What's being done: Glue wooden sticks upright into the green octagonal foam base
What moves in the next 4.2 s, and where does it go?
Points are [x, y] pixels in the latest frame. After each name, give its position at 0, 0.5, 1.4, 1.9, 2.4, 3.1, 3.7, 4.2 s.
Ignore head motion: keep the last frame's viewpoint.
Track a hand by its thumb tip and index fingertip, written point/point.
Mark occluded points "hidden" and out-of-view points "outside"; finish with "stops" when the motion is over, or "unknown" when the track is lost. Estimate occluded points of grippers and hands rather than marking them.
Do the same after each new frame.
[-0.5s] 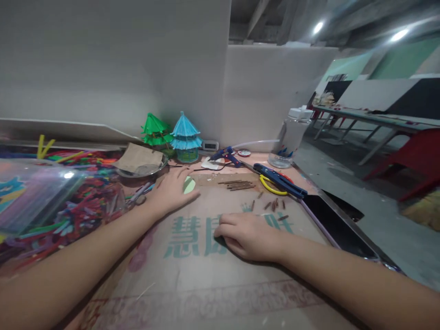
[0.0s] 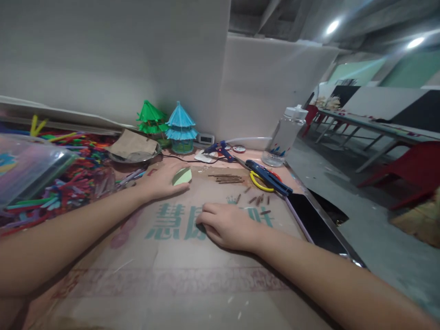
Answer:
green octagonal foam base: [181, 177] [183, 177] [192, 202] [194, 206] stops
left hand: [189, 185]/[189, 167] [189, 182]/[188, 167] [194, 205]/[202, 190] [195, 215]/[204, 192] [196, 198]/[195, 201] [196, 198]/[194, 205] [195, 204]/[196, 208] [195, 205]/[195, 208]
right hand: [205, 225]/[200, 226] [206, 224]/[199, 225] [240, 197]/[233, 201] [238, 195]/[236, 198] [197, 189]/[201, 192] [195, 197]/[194, 193] [193, 194]/[199, 199] [196, 200]/[198, 200]

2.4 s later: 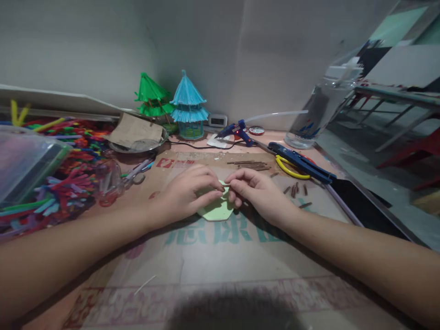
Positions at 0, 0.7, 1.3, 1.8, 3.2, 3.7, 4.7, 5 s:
left hand: [222, 192]/[220, 195] [222, 193]/[219, 201] [222, 200]/[222, 204] [221, 201]/[221, 204] [226, 206]/[232, 188] [226, 205]/[234, 187] [227, 196]/[223, 189] [224, 193]/[221, 190]
right hand: [224, 182]/[226, 185] [223, 193]/[219, 186] [223, 189]/[226, 194] [224, 195]/[225, 195] [218, 199]/[224, 203] [220, 196]/[224, 200] [224, 187]/[228, 189] [222, 187]/[228, 189]

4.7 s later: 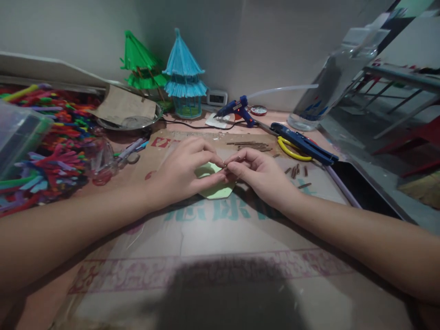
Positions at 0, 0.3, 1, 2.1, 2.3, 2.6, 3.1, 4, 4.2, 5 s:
short brown wooden stick: [225, 169] [225, 170] [221, 169] [224, 165] [224, 166] [224, 165] [222, 178] hidden hidden hidden
left hand: [226, 175]/[223, 168] [224, 172]/[221, 169] [217, 171]/[217, 173] [221, 168]/[217, 173] [223, 171]/[218, 171] [221, 169]/[218, 170] [211, 170]/[210, 172] [223, 202]/[227, 168] [223, 198]/[227, 170] [222, 197]/[225, 170]
right hand: [224, 165]/[228, 168] [222, 165]/[228, 168] [225, 163]/[225, 170] [227, 164]/[223, 167] [227, 164]/[224, 166] [226, 164]/[224, 168] [224, 175]/[224, 177] unknown

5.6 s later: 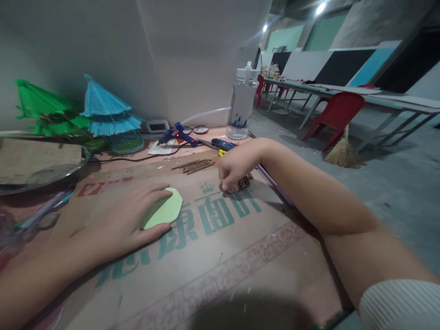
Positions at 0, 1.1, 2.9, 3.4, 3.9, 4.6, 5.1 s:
smartphone in purple case: hidden [275, 173] [282, 198] [290, 193] [289, 184] stops
right hand: [227, 189]/[235, 192] [273, 183]/[280, 164] [280, 236]/[290, 181] [292, 214]/[301, 172] [295, 204]/[298, 166] [195, 198]/[183, 180] [184, 170]/[179, 171]

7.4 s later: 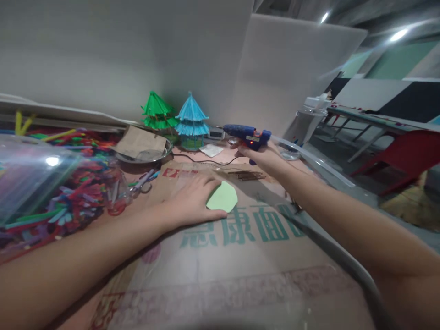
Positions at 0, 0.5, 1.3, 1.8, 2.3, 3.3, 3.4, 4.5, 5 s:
green octagonal foam base: [221, 197] [211, 204] [203, 195] [203, 192] [201, 190] [202, 192] [202, 191] [203, 193] [208, 198]
blue hot glue gun: [249, 136] [259, 160] [248, 179] [247, 178] [247, 179] [245, 180] [245, 180] [246, 175] [227, 126]
left hand: [226, 215]/[222, 185] [213, 222]/[214, 194] [201, 211]/[202, 191] [206, 206]/[202, 183] [203, 205]/[200, 184] [205, 207]/[199, 187] [204, 207]/[199, 187] [204, 206]/[201, 188] [203, 214]/[211, 191]
right hand: [236, 148]/[234, 146] [246, 173]/[242, 178] [240, 187]/[247, 195] [240, 187]/[250, 195] [240, 188]/[247, 192] [238, 190]/[241, 189] [238, 190]/[241, 189] [242, 183]/[245, 191] [227, 133]/[227, 132]

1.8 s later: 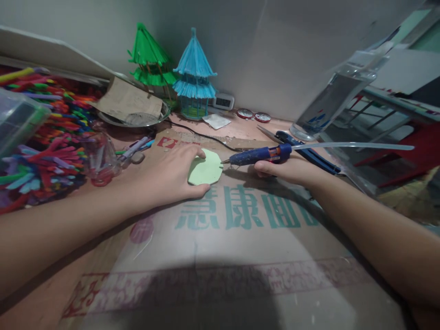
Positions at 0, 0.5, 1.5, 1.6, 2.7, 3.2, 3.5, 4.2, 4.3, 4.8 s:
green octagonal foam base: [205, 168] [203, 165] [204, 167] [205, 167] [205, 168] [211, 175] stops
blue hot glue gun: [261, 155] [261, 156] [258, 157] [258, 157] [264, 150] [242, 83] [231, 109] [239, 112] stops
left hand: [208, 184]/[205, 157] [205, 182]/[202, 159] [206, 184]/[201, 161] [206, 184]/[201, 161] [206, 184]/[203, 163] [205, 192]/[215, 167] [213, 191]/[214, 163] stops
right hand: [250, 165]/[259, 175] [249, 167]/[256, 172] [247, 169]/[249, 168] [247, 169]/[249, 168] [255, 159]/[256, 171] [241, 96]/[241, 95] [230, 116]/[231, 115] [237, 121]/[241, 122] [238, 123]/[242, 121] [243, 124]/[246, 120]

